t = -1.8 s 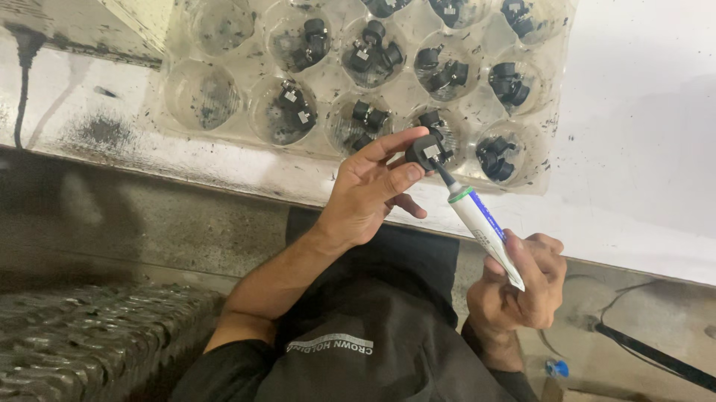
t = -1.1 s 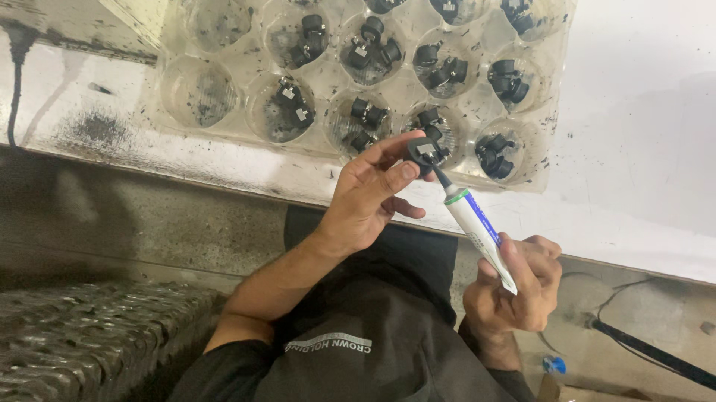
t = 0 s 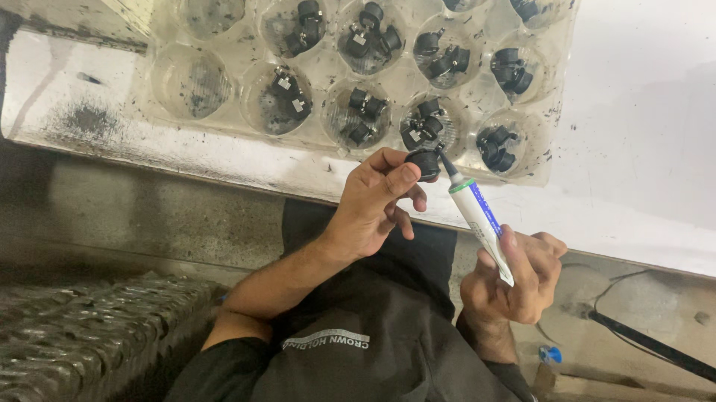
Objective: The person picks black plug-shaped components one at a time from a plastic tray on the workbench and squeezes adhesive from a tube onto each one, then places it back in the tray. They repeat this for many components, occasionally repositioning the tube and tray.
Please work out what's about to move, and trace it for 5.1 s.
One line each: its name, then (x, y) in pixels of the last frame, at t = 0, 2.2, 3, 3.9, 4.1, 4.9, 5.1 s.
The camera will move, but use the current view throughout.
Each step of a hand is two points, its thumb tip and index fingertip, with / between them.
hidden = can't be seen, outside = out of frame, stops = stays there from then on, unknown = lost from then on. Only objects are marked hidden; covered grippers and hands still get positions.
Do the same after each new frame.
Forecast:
white adhesive tube: (478, 218) (568, 215) (480, 197) (442, 220) (443, 221) (437, 223) (449, 228)
black plug-shaped component: (423, 164) (523, 10) stops
black plug-shaped component: hidden outside (405, 152) (394, 148) (395, 149) (391, 153) (393, 169)
left hand: (408, 168)/(414, 166) outside (396, 179)/(404, 141) (384, 171)/(389, 127) (386, 172)/(391, 128) (380, 172)/(389, 138) (382, 174)/(387, 162)
right hand: (490, 242)/(510, 236) (573, 247)/(586, 225) (479, 228)/(503, 201) (451, 237)/(466, 229) (449, 236)/(466, 230) (445, 242)/(460, 232) (453, 242)/(472, 238)

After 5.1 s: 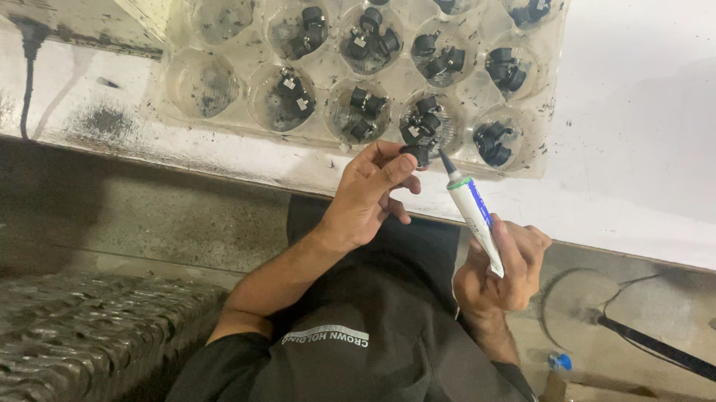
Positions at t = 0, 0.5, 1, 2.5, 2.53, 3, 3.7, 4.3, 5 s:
white adhesive tube: (473, 214) (465, 211) (461, 208) (547, 216) (548, 216) (570, 217) (566, 202) (507, 170) (455, 196)
black plug-shaped component: (415, 156) (415, 162) (412, 159) hidden hidden hidden outside stops
black plug-shaped component: hidden hidden hidden hidden hidden hidden (505, 71) (464, 197) (404, 124)
right hand: (476, 230)/(498, 222) (468, 228)/(489, 219) (467, 227)/(486, 216) (543, 240)/(571, 230) (543, 241)/(570, 230) (568, 247)/(589, 229) (574, 237)/(584, 211) (517, 215)/(538, 189) (470, 219)/(484, 207)

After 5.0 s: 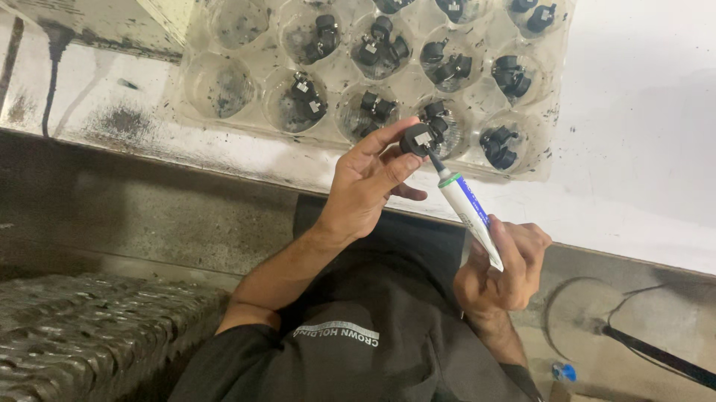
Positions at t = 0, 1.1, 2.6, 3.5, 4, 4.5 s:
white adhesive tube: (468, 211) (466, 216) (472, 212) (489, 210) (550, 212) (568, 217)
black plug-shaped component: (418, 140) (420, 148) (426, 164) (449, 138) (487, 63) (509, 20)
left hand: (410, 164)/(413, 122) (409, 167)/(416, 133) (413, 166)/(416, 163) (425, 137)/(431, 138) unknown
right hand: (481, 233)/(496, 222) (479, 240)/(496, 231) (485, 234)/(501, 225) (500, 235)/(514, 220) (558, 239)/(578, 228) (577, 248)/(594, 236)

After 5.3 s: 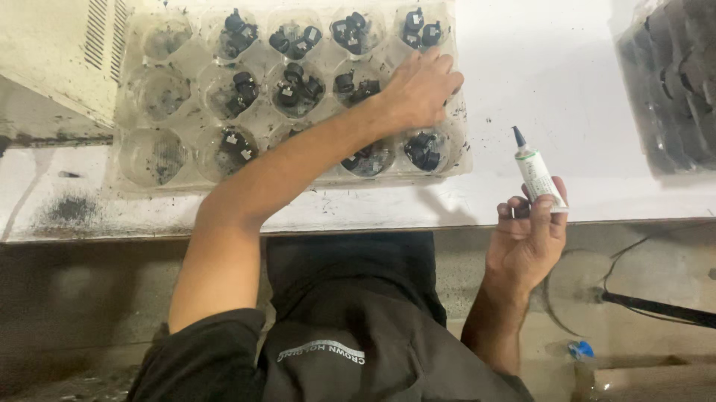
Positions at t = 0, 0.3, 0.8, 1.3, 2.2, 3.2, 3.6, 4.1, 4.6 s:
white adhesive tube: (537, 174) (487, 177) (452, 167) (430, 144) (415, 226) (411, 227) (410, 228) (419, 225) (413, 221)
black plug-shaped component: (451, 89) (443, 219) (414, 235) (344, 193) (334, 175) (331, 182) (331, 181) (341, 191) (343, 193)
left hand: (441, 106)/(449, 91) (448, 235)/(450, 213) (422, 252)/(422, 222) (341, 209)/(340, 182) (341, 193)/(341, 156) (345, 199)/(342, 163) (341, 197)/(342, 164) (346, 195)/(350, 188) (349, 197)/(352, 190)
right hand: (550, 203)/(557, 179) (495, 202)/(508, 180) (470, 193)/(474, 166) (440, 167)/(441, 143) (429, 243)/(440, 232) (426, 241)/(435, 232) (428, 244)/(435, 232) (436, 242)/(442, 230) (430, 238)/(436, 227)

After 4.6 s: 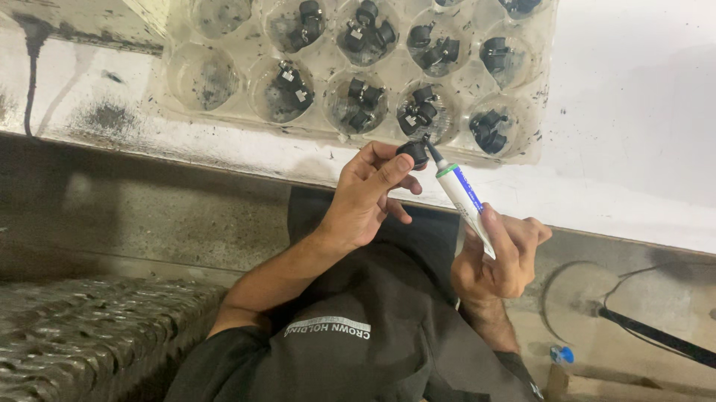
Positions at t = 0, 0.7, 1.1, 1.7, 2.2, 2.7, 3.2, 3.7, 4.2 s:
white adhesive tube: (463, 201) (462, 201) (464, 205) (500, 206) (566, 210) (604, 209) (576, 189) (514, 172) (480, 199)
black plug-shaped component: (412, 155) (411, 157) (413, 157) (460, 121) (527, 66) stops
black plug-shaped component: (494, 53) (494, 53) (494, 53) (494, 53) (494, 53) (494, 53) (500, 64) (499, 222) (425, 125)
left hand: (400, 162)/(401, 155) (400, 160)/(403, 156) (399, 160)/(407, 159) (434, 126)/(432, 122) (509, 77)/(507, 63) (473, 50)/(491, 45) (501, 88)/(502, 74) (482, 220)/(500, 200) (407, 143)/(417, 107)
right hand: (474, 222)/(490, 212) (472, 223)/(489, 215) (475, 227)/(491, 218) (505, 231)/(522, 217) (570, 237)/(593, 228) (613, 241)/(625, 220) (592, 220)/(602, 196) (530, 208)/(547, 184) (496, 220)/(514, 212)

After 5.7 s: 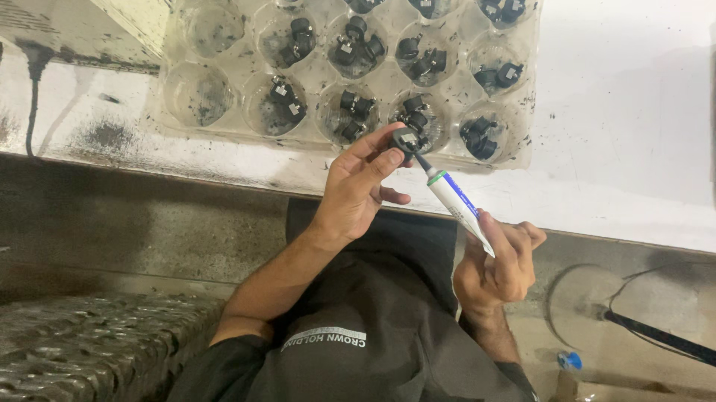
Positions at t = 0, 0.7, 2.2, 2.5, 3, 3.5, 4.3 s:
white adhesive tube: (456, 204) (463, 201) (457, 208) (475, 206) (533, 211) (544, 207) (550, 185)
black plug-shaped component: (405, 141) (410, 158) (405, 159) (407, 140) (488, 48) (491, 48) (500, 44)
left hand: (393, 156)/(400, 125) (398, 159)/(398, 161) (385, 155)/(397, 168) (392, 140)/(397, 143) (484, 54)/(480, 45) (487, 60)/(478, 54) (482, 150)/(493, 150)
right hand: (474, 227)/(487, 217) (476, 224)/(490, 216) (472, 231)/(485, 222) (483, 229)/(498, 219) (541, 243)/(560, 232) (555, 237)/(569, 222) (564, 212)/(572, 186)

